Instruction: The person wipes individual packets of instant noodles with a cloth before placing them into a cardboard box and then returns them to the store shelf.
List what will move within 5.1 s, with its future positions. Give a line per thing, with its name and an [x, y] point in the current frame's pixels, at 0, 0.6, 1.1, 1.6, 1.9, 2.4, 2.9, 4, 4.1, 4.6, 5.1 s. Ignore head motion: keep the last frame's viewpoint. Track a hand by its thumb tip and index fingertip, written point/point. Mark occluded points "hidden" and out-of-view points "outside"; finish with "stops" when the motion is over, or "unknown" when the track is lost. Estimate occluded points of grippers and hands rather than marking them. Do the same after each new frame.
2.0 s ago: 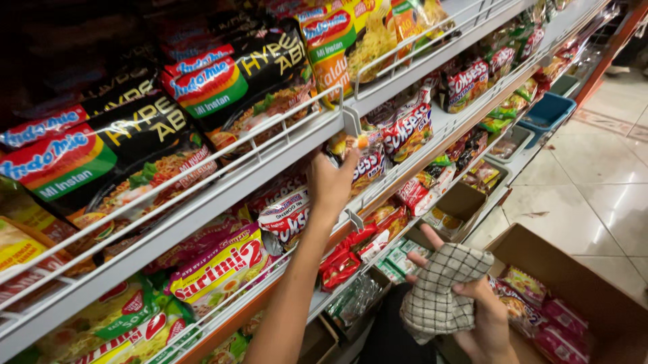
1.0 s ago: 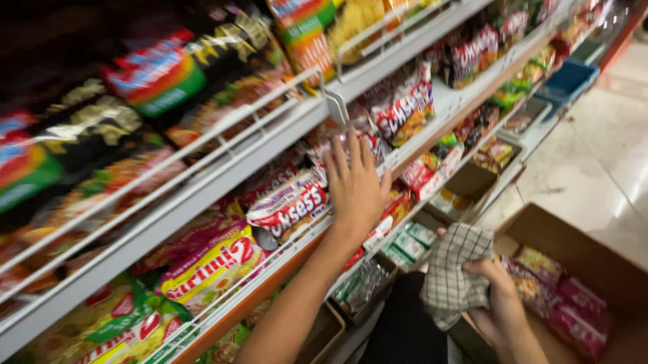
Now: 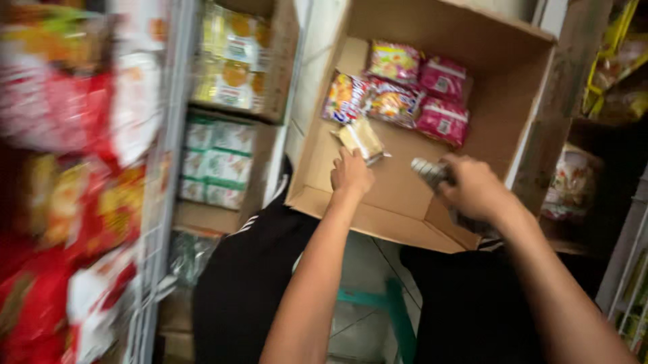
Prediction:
checkered cloth: [440, 182] [436, 180] [433, 166] [342, 268] outside outside outside outside outside outside outside
red and white Sukses's noodle packet: [360, 140] [362, 125] [365, 157] [320, 281] outside outside outside outside outside outside outside
left hand: [367, 170]/[355, 153] [369, 135]/[378, 124] [379, 161]/[360, 132] [332, 302]/[313, 242] outside outside outside outside outside outside outside
right hand: [442, 185]/[442, 164] [458, 187]/[447, 178] [436, 170]/[435, 154] [360, 295]/[350, 256] outside outside outside outside outside outside outside

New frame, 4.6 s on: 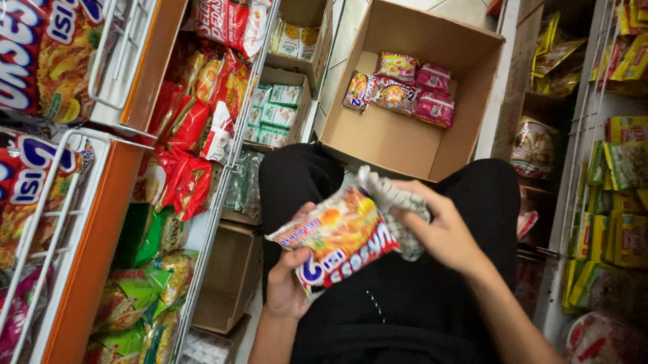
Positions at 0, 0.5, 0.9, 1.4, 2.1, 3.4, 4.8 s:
checkered cloth: [399, 207] [408, 211] [401, 240] [401, 220] [385, 241] [373, 230] [376, 229]
red and white Sukses's noodle packet: [336, 241] [345, 244] [318, 217] [354, 223] [322, 208] [335, 243] [317, 218]
left hand: [304, 252]/[314, 206] [313, 255]/[328, 210] [296, 234]/[293, 192] [308, 245]/[330, 217] [326, 221]/[289, 182] [322, 246]/[343, 224] [285, 228]/[313, 204]
right hand: [396, 217]/[385, 192] [406, 217]/[396, 194] [399, 233]/[389, 211] [401, 212]/[395, 194] [382, 233]/[376, 209] [377, 248]/[363, 217] [381, 242]/[371, 209]

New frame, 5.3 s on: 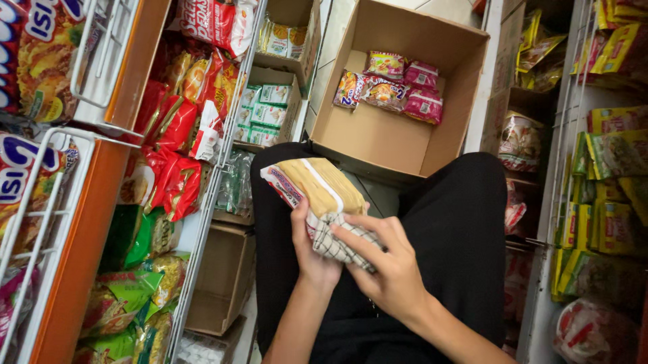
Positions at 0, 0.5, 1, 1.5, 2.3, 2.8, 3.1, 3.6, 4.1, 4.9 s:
checkered cloth: [342, 241] [357, 220] [369, 225] [362, 237] [359, 249] [395, 194] [360, 240] [360, 244] [355, 202] [369, 273]
red and white Sukses's noodle packet: [316, 194] [321, 189] [321, 194] [323, 193] [324, 196] [345, 216] [325, 210] [321, 203] [337, 232] [277, 200]
left hand: [300, 205]/[331, 187] [324, 198]/[327, 180] [327, 203]/[329, 184] [325, 208]/[342, 191] [314, 216]/[337, 200] [335, 224]/[343, 193] [313, 212]/[342, 200] [307, 202]/[334, 187] [323, 223]/[342, 201] [293, 208]/[239, 180]
right hand: [351, 261]/[339, 232] [368, 238]/[363, 204] [375, 236]/[368, 203] [370, 243]/[362, 211] [370, 257]/[359, 223] [410, 211]/[397, 178] [375, 256]/[350, 231] [376, 258]/[349, 235] [375, 217]/[349, 194] [374, 259]/[344, 236]

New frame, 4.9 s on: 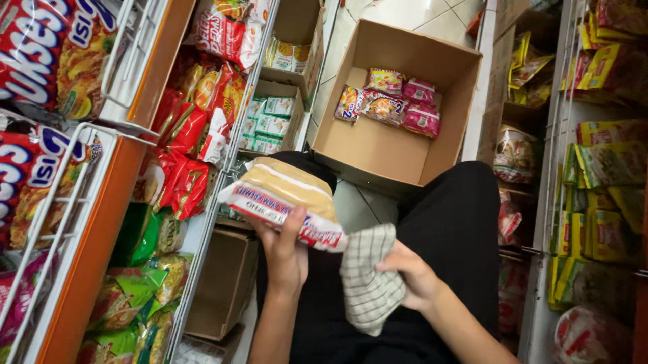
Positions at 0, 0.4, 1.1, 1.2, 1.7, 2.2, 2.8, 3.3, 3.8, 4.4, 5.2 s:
checkered cloth: [371, 277] [370, 257] [379, 260] [383, 261] [379, 252] [376, 231] [392, 203] [308, 220] [307, 215] [266, 234] [279, 213]
red and white Sukses's noodle packet: [283, 202] [292, 214] [301, 231] [303, 232] [292, 235] [262, 246] [258, 288] [155, 265] [160, 253] outside outside
left hand: [300, 210]/[248, 182] [316, 240]/[235, 189] [328, 274]/[261, 193] [332, 281]/[264, 196] [323, 277]/[245, 198] [319, 293]/[202, 214] [275, 299]/[226, 268] [176, 268]/[92, 252] [231, 277]/[130, 214] [5, 226]/outside outside
right hand: [376, 264]/[347, 240] [371, 238]/[352, 237] [382, 245]/[360, 235] [385, 246]/[362, 233] [378, 235]/[356, 227] [376, 207]/[351, 213] [381, 180]/[357, 190] [310, 196]/[275, 189] [311, 190]/[284, 197] [259, 212]/[213, 170] [278, 190]/[243, 156]

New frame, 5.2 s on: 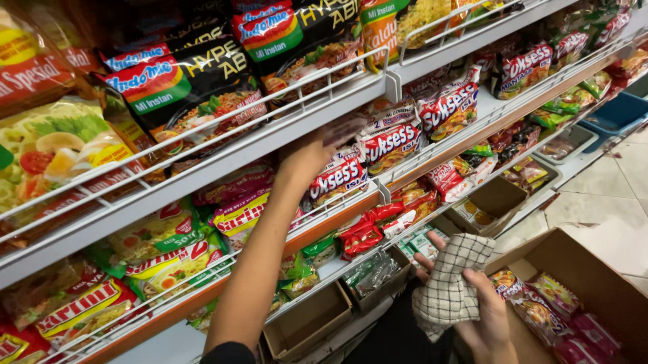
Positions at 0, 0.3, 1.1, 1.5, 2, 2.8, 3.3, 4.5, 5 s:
checkered cloth: [451, 283] [447, 279] [444, 282] [443, 287] [449, 287] [479, 284] [635, 322] outside [603, 351]
red and white Sukses's noodle packet: [342, 129] [342, 126] [344, 130] [321, 145] [321, 145] [321, 145] hidden hidden hidden
left hand: [334, 150]/[325, 128] [331, 146]/[325, 116] [340, 150]/[333, 128] [423, 163]/[407, 126] [421, 160]/[410, 127] [398, 179]/[390, 151] [456, 244]/[461, 226] [529, 293]/[532, 288] [544, 318]/[539, 312]
right hand: [468, 269]/[447, 236] [464, 265]/[438, 242] [458, 269]/[436, 257] [459, 275]/[441, 265] [464, 274]/[446, 266] [495, 275]/[478, 260] outside/[642, 298] outside [616, 361]/[615, 359]

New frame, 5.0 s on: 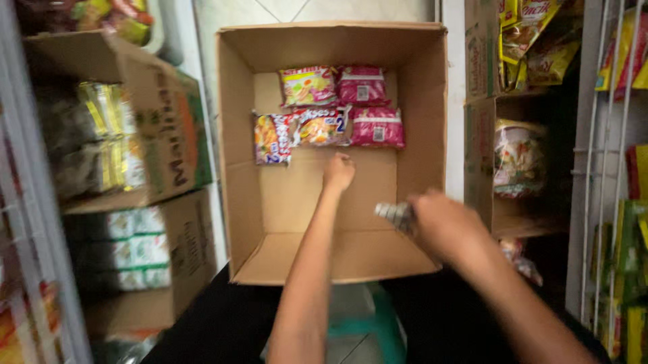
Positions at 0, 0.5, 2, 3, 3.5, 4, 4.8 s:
checkered cloth: [397, 215] [387, 230] outside outside outside outside outside
pink Sarimi noodle packet: [377, 127] [377, 127] outside outside outside outside outside
left hand: [352, 159]/[346, 154] [360, 148]/[351, 131] outside outside outside outside outside
right hand: [413, 221]/[411, 210] [412, 236]/[400, 220] outside outside outside outside outside

